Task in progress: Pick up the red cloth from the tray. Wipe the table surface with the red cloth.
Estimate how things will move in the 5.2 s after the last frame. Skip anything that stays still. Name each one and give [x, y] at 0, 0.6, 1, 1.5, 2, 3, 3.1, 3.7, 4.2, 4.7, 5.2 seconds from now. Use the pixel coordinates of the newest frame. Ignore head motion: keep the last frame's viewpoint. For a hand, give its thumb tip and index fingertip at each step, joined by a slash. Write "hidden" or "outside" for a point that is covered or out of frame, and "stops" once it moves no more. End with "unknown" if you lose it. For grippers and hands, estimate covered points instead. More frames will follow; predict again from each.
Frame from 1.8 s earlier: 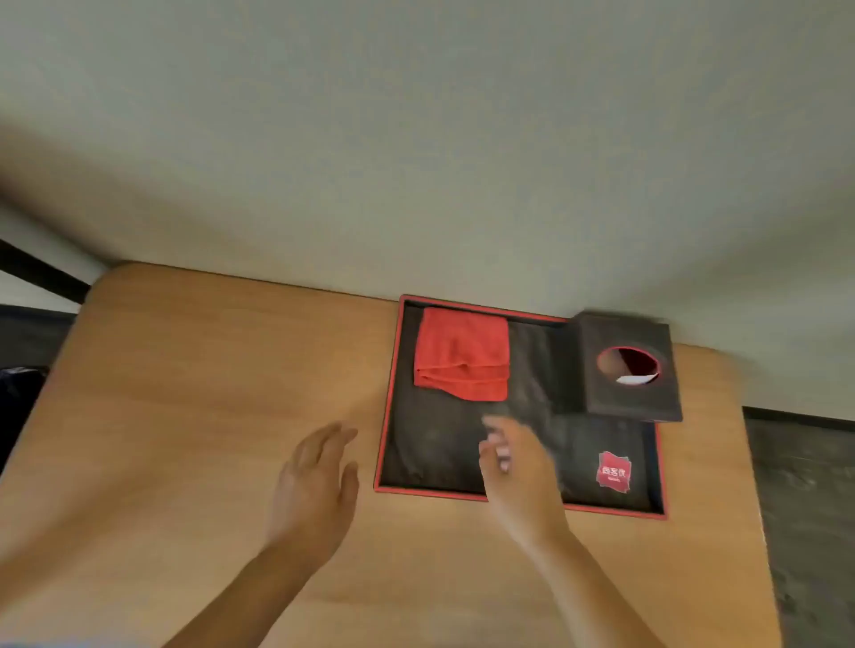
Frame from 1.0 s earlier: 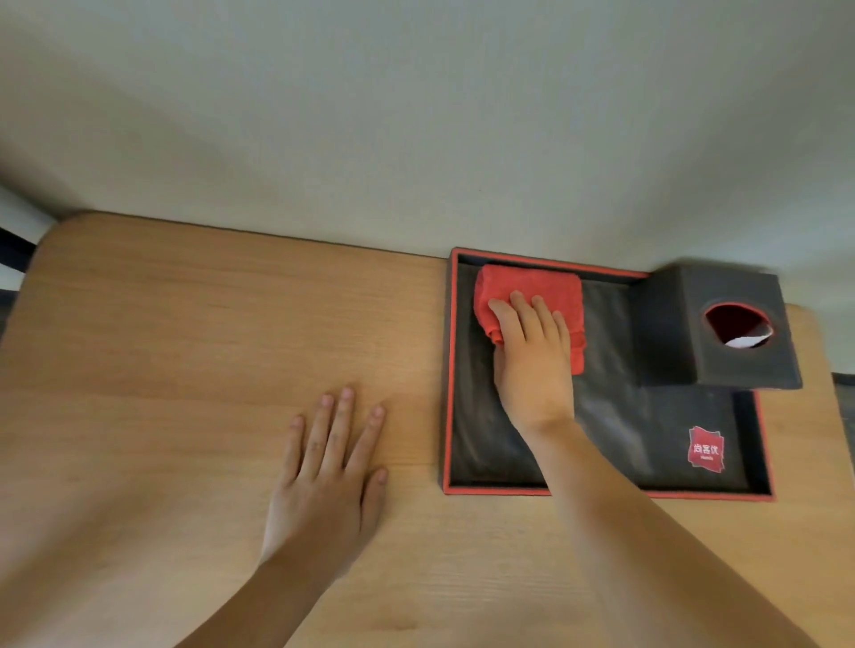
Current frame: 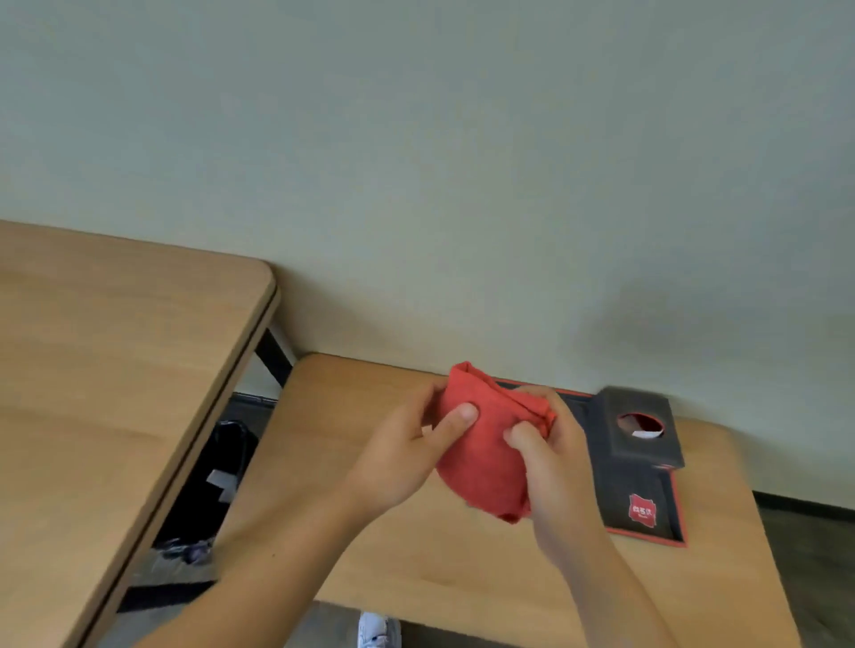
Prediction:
red cloth: [489, 442] hidden hidden hidden hidden outside outside outside outside outside outside

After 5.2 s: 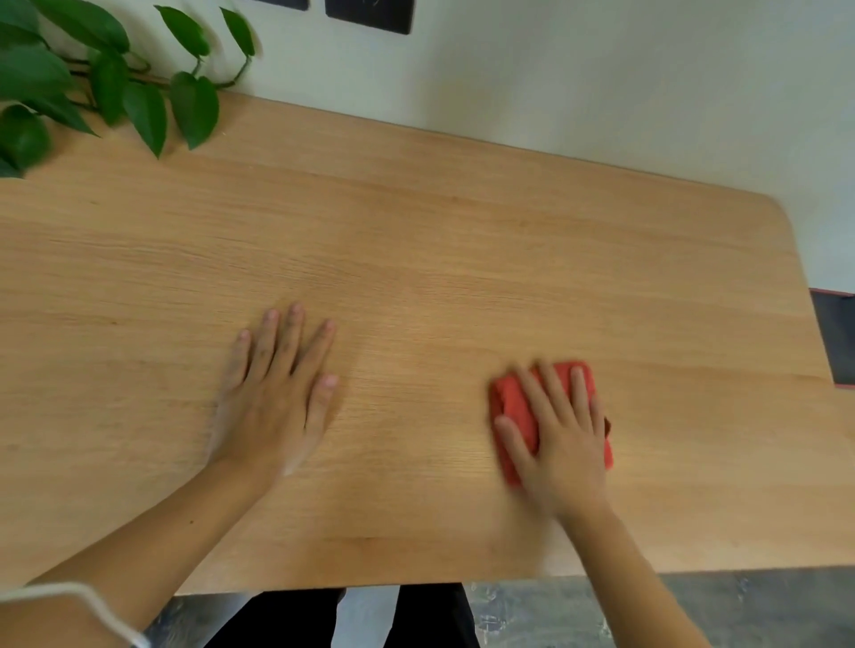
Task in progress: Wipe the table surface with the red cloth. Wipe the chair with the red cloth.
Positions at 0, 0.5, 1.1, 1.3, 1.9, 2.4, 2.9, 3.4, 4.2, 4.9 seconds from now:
red cloth: [550, 421] [396, 539] [482, 513] [480, 398] [275, 385] outside hidden hidden outside outside
left hand: [326, 369]/[319, 322] [329, 368]/[319, 325] [357, 402]/[359, 343] [389, 384]/[416, 341] [254, 372]/[253, 318] outside unknown
right hand: [502, 418]/[518, 366] [333, 622]/[326, 521] [488, 540]/[472, 481] [490, 398]/[480, 362] [271, 440]/[295, 273] outside unknown

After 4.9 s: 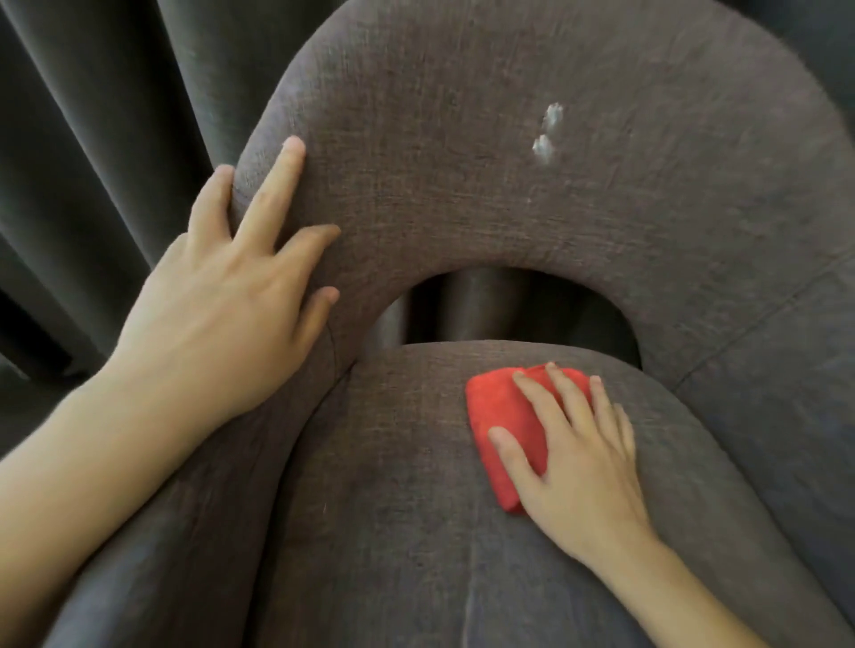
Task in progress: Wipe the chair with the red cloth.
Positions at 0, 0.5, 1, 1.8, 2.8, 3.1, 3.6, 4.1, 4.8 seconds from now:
red cloth: [526, 430] [498, 445] [464, 507] [602, 442] [488, 520] [618, 255] [603, 90] [551, 248] [555, 151]
left hand: [323, 280]/[311, 222] [332, 283]/[313, 228] [342, 273]/[315, 225] [344, 275]/[312, 231] [384, 265]/[346, 143] [425, 173]/[419, 42] [482, 81]/outside [470, 79]/outside [469, 82]/outside
right hand: [496, 430]/[513, 378] [470, 468]/[472, 414] [429, 548]/[420, 477] [566, 439]/[567, 397] [466, 517]/[445, 484] [664, 212]/[622, 188] [561, 117]/[573, 54] [522, 278]/[515, 237] [536, 164]/[549, 130]

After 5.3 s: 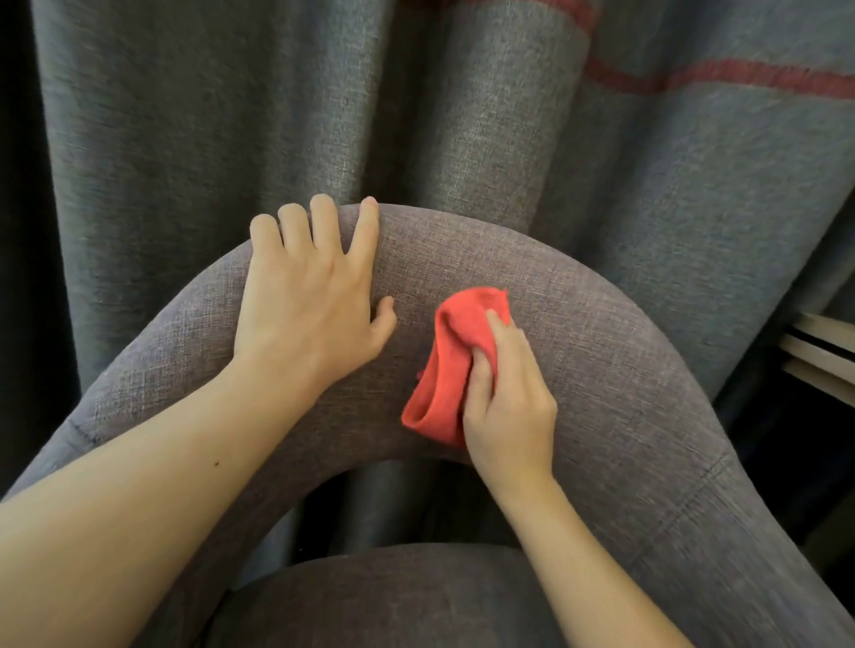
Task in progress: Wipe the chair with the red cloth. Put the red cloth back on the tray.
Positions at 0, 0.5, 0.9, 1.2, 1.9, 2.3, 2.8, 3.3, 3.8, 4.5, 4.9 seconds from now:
red cloth: [461, 363] [466, 414] [451, 423] [465, 345] [450, 369] [422, 501] [601, 527] hidden hidden hidden hidden
left hand: [380, 297]/[346, 207] [382, 296]/[348, 203] [379, 299]/[346, 208] [382, 296]/[348, 203] [382, 299]/[348, 207] [390, 291]/[351, 201] [686, 460]/[657, 393] outside unknown
right hand: [484, 352]/[495, 322] [477, 410]/[473, 371] [443, 417]/[431, 386] [487, 338]/[498, 302] [456, 361]/[454, 327] [436, 511]/[424, 471] [599, 434]/[556, 414] unknown

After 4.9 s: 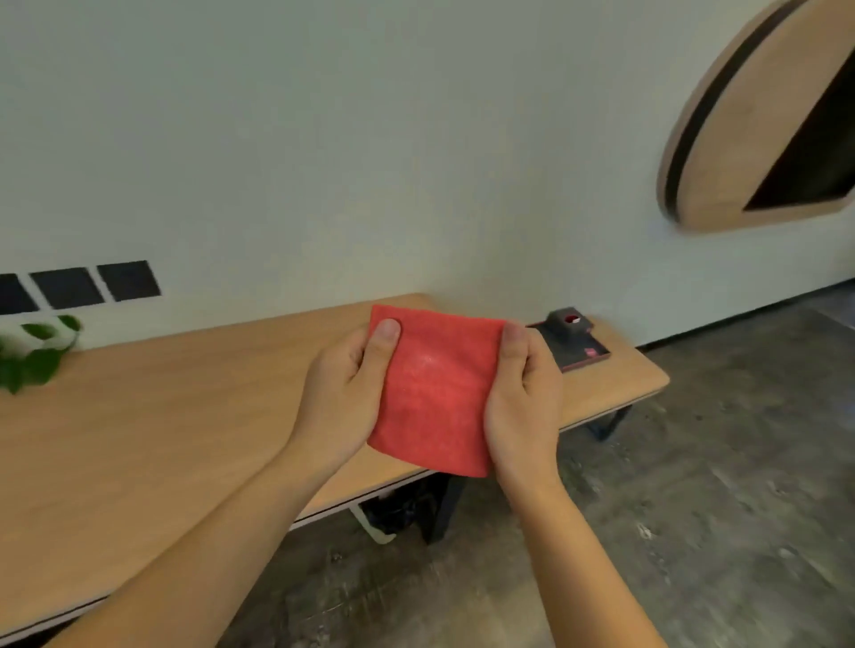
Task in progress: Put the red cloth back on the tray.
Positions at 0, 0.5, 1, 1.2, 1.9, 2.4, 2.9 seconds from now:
red cloth: [440, 390] [722, 358] [746, 293] [737, 276] [655, 248] [590, 301] [537, 331]
left hand: [388, 315]/[406, 364] [714, 293]/[727, 316] [736, 247]/[728, 279] [727, 235]/[723, 262] [634, 224]/[652, 238] [575, 291]/[575, 295] [538, 339]/[526, 329]
right hand: [517, 322]/[487, 350] [816, 335]/[772, 359] [824, 270]/[787, 291] [800, 254]/[772, 275] [662, 246]/[659, 238] [596, 296]/[592, 291] [549, 335]/[539, 328]

